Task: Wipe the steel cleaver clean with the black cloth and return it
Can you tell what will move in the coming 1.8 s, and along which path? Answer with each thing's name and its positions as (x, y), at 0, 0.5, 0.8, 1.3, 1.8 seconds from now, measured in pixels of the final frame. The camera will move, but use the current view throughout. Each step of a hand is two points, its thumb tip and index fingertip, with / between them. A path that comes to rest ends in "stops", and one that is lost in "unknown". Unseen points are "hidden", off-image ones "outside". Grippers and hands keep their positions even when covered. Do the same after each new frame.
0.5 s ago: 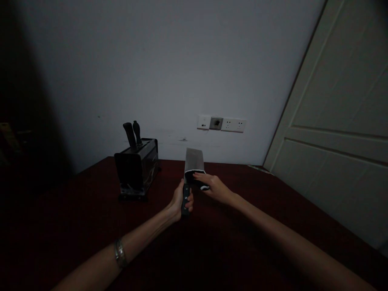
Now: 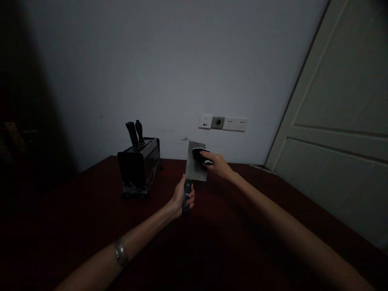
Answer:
steel cleaver with black handle: (194, 171) (195, 178) (194, 180) (197, 184) (197, 185)
black cloth: (201, 157) (203, 156) (194, 172) (198, 157) (203, 159)
left hand: (184, 175)/(191, 188) (186, 180)/(192, 193) (185, 184)/(190, 197) (186, 188)/(192, 202) (186, 189)/(192, 203)
right hand: (203, 166)/(197, 156) (206, 164)/(200, 155) (197, 180)/(189, 171) (200, 165)/(193, 157) (204, 169)/(198, 159)

